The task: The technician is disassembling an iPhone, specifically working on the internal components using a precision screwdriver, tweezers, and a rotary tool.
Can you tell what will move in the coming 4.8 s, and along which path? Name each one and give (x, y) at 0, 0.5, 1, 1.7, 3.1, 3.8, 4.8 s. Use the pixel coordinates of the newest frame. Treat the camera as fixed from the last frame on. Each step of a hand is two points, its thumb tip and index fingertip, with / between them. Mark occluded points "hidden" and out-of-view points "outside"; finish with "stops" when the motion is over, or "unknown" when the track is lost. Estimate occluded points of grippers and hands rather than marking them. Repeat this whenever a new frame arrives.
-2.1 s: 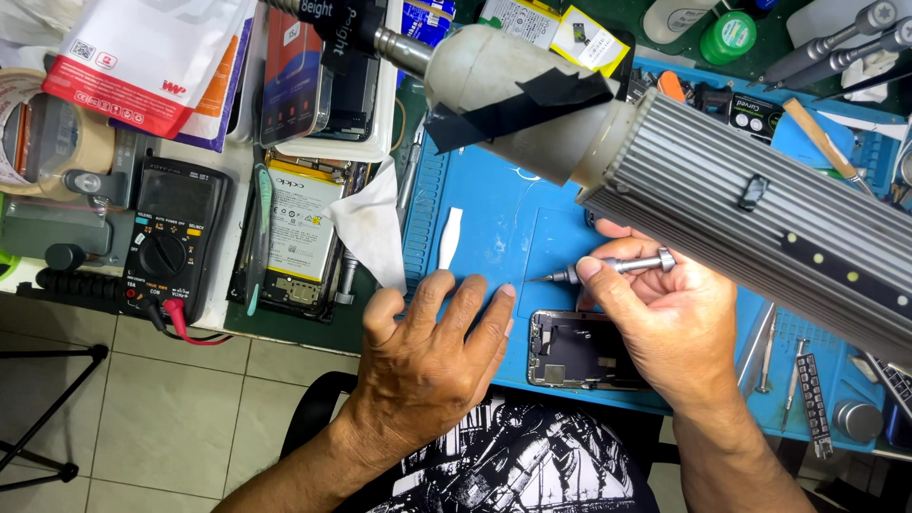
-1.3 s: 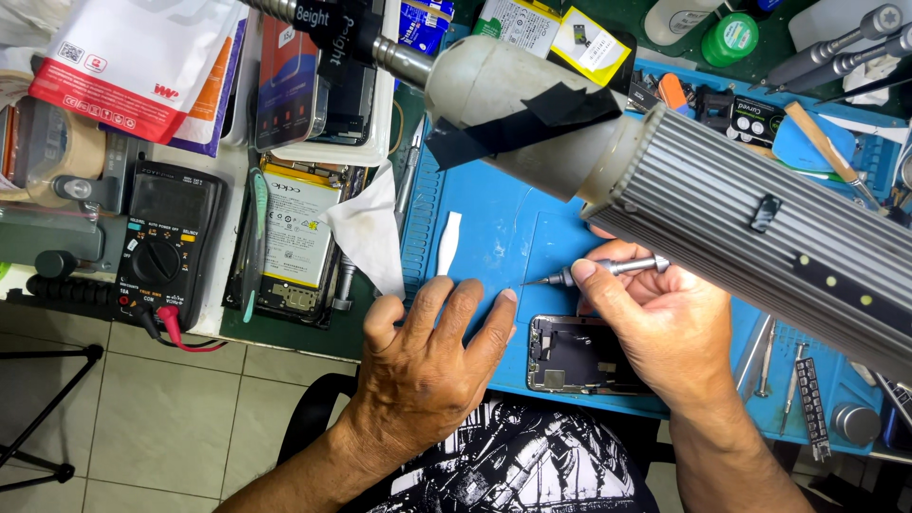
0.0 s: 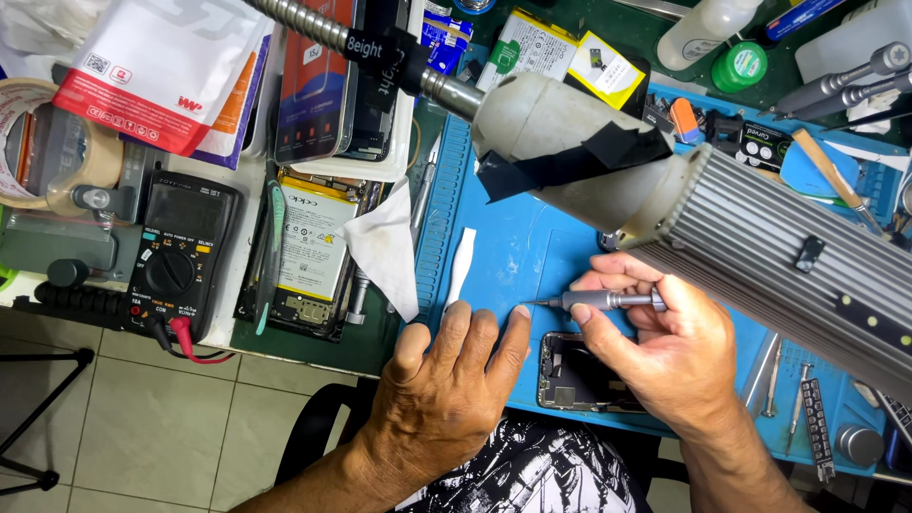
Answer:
silver precision screwdriver: (596, 301) (594, 301) (593, 301) (593, 300) (624, 319) (728, 311) outside
left hand: (501, 352)/(520, 312) (505, 351)/(520, 313) (506, 352)/(521, 315) (513, 346)/(519, 314) (478, 324)/(506, 326) (654, 444)/(634, 445) (779, 365)/(792, 370)
right hand: (576, 311)/(598, 262) (576, 312)/(595, 268) (574, 312)/(594, 268) (572, 313)/(592, 266) (602, 332)/(615, 261) (756, 319)/(810, 239) outside

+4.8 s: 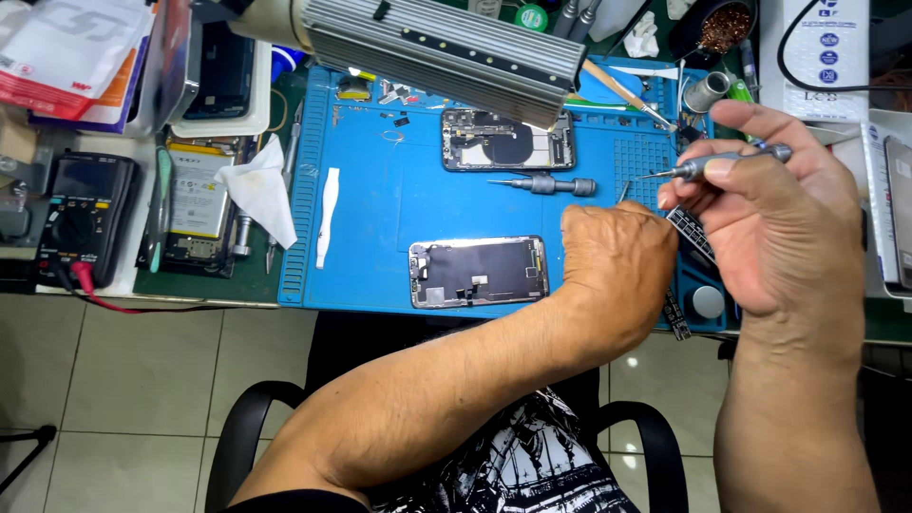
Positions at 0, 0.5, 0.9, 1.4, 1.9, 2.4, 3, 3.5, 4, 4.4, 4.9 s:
silver precision screwdriver: (712, 165) (593, 147) (450, 184) (434, 195) (434, 197) (434, 197) (433, 198) (433, 198) (433, 197) (438, 196) (442, 193)
metal tweezers: hidden (417, 198) (219, 231) (230, 190) (257, 192) (260, 190) (263, 193) (264, 193) (260, 190) stops
left hand: (617, 244)/(630, 248) (401, 252)/(407, 262) (289, 243)/(291, 237) (296, 213)/(297, 211) (316, 219)/(314, 221) (315, 218)/(315, 220) (318, 219)/(316, 220) (320, 220)/(317, 221) (315, 215)/(315, 215) (311, 208)/(308, 213) (303, 208)/(307, 210)
right hand: (712, 167)/(718, 115) (598, 150)/(598, 99) (441, 194)/(448, 129) (425, 206)/(434, 136) (427, 212)/(431, 135) (428, 216)/(428, 135) (426, 217)/(426, 138) (426, 218)/(425, 140) (425, 215)/(425, 137) (431, 206)/(433, 131) (434, 204)/(432, 133)

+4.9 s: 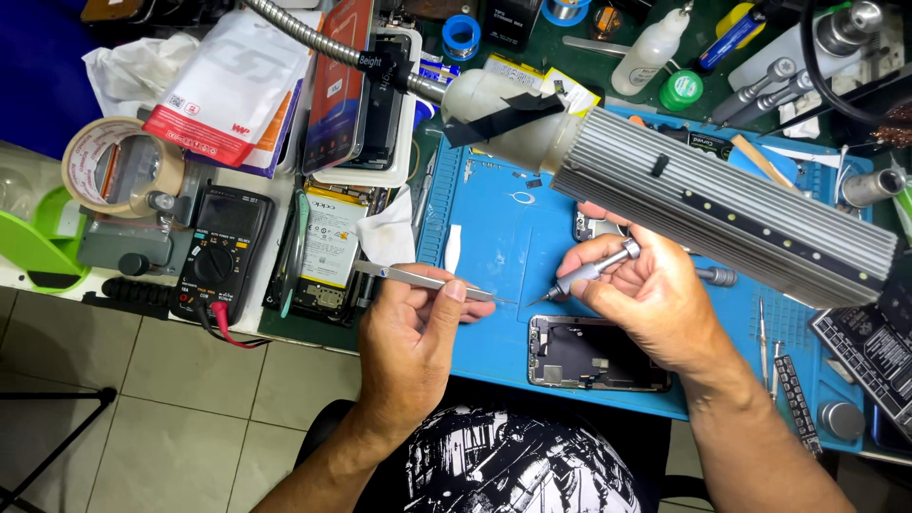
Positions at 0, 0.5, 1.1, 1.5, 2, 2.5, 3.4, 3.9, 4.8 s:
metal tweezers: (430, 284) (436, 297) (434, 317) (442, 329) (469, 387) (487, 393) (442, 291) (452, 283) (454, 299)
left hand: (455, 286)/(453, 283) (462, 298)/(459, 297) (464, 320)/(460, 307) (466, 328)/(460, 315) (478, 356)/(475, 358) (503, 367)/(494, 373) (466, 292)/(457, 286) (471, 282)/(464, 281) (478, 294)/(467, 296)
right hand: (575, 286)/(580, 208) (576, 287)/(573, 263) (577, 285)/(580, 219) (577, 284)/(582, 210) (578, 283)/(581, 207) (575, 282)/(577, 257) (580, 280)/(587, 203) stops

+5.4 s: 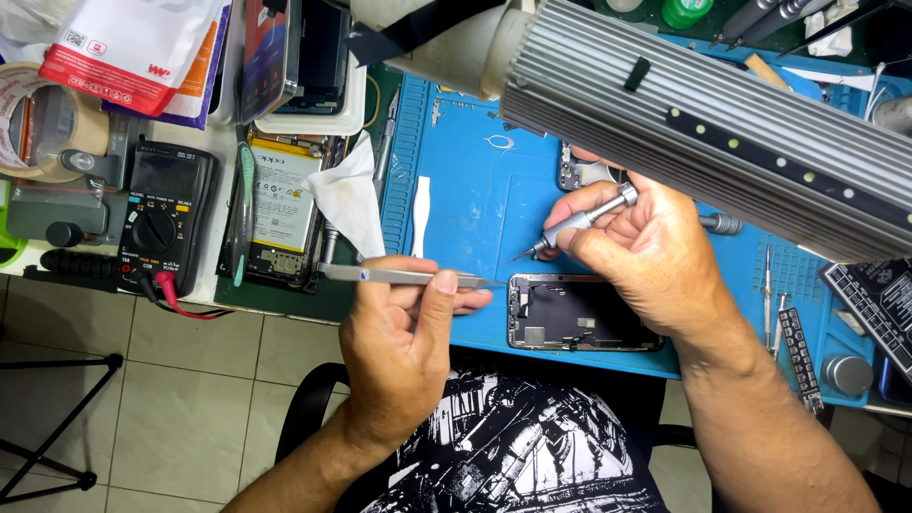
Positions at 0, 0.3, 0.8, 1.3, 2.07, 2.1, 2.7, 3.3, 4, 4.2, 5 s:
metal tweezers: (413, 278) (445, 356) (483, 390) (492, 387) (411, 274) (425, 261) (480, 188) (490, 188) (496, 201) stops
left hand: (443, 278)/(429, 269) (479, 335)/(460, 321) (488, 354)/(484, 367) (483, 349)/(500, 368) (453, 285)/(450, 271) (446, 268)/(444, 257) (492, 202)/(495, 210) (501, 201)/(505, 209) stops
right hand: (560, 238)/(569, 150) (564, 238)/(565, 205) (560, 237)/(551, 215) (562, 236)/(551, 214) (562, 235)/(553, 213) (561, 235)/(552, 214) (567, 239)/(563, 213) (566, 239)/(552, 219) stops

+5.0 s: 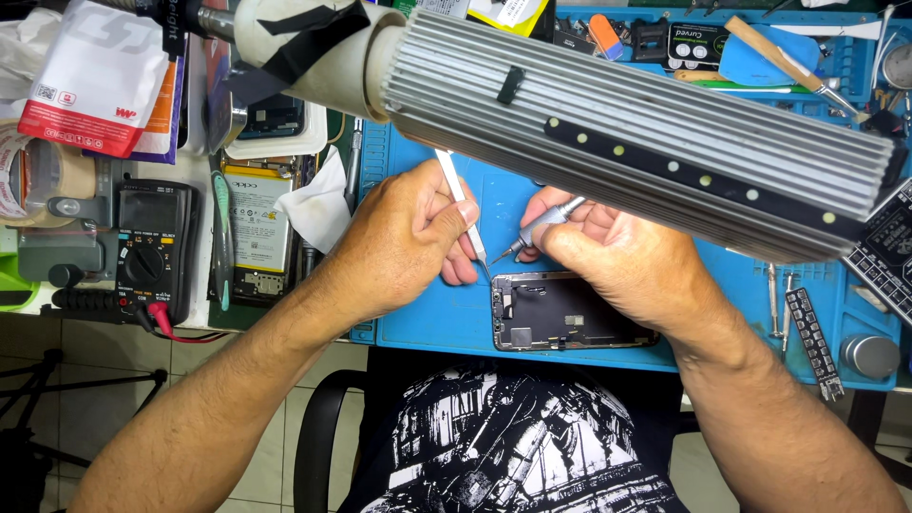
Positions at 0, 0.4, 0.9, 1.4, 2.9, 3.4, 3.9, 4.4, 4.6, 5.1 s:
silver precision screwdriver: (549, 221) (549, 221) (547, 220) (546, 221) (544, 220) (547, 227) (541, 241) stops
metal tweezers: (462, 202) (462, 202) (461, 200) (459, 200) (469, 414) (478, 405) (485, 402) (486, 402) (484, 403) (412, 377)
left hand: (473, 205)/(471, 215) (472, 206)/(473, 215) (474, 203)/(472, 214) (472, 205)/(472, 216) (490, 379)/(472, 381) (475, 371)/(481, 376) (479, 378)/(489, 376) (483, 384)/(491, 377) (478, 383)/(490, 376) (447, 366)/(435, 348)
right hand: (537, 236)/(521, 224) (539, 236)/(521, 221) (534, 233)/(521, 222) (539, 233)/(523, 218) (539, 232)/(523, 217) (540, 239)/(523, 222) (524, 257)/(522, 175) (520, 262)/(518, 157) (520, 260)/(518, 157) (521, 255)/(523, 150)

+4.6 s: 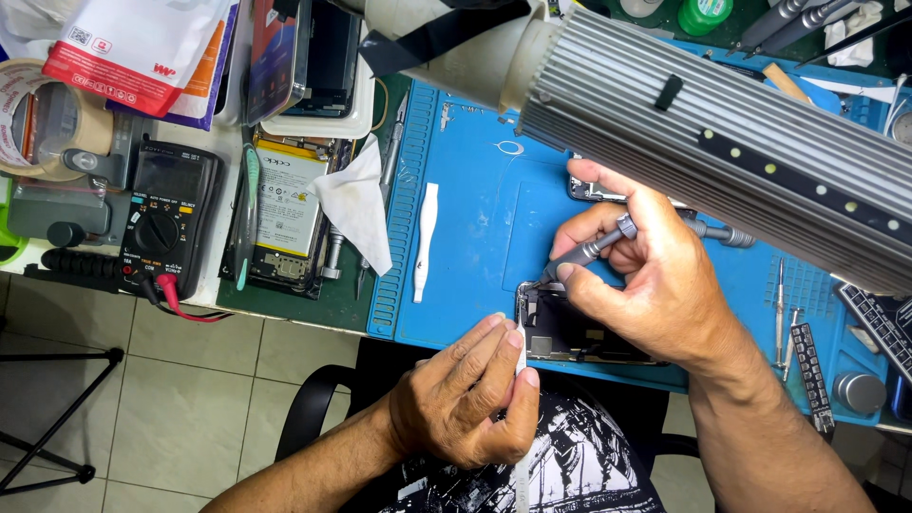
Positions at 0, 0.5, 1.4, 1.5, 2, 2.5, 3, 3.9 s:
metal tweezers: (522, 406) (449, 374) (433, 325) (433, 325) (431, 327) (435, 336) (436, 336) (464, 162)
left hand: (516, 385)/(529, 380) (486, 366)/(477, 347) (456, 321)/(457, 306) (457, 321)/(458, 307) (457, 322)/(461, 309) (457, 330)/(464, 309) (460, 330)/(464, 309) (479, 168)/(482, 167)

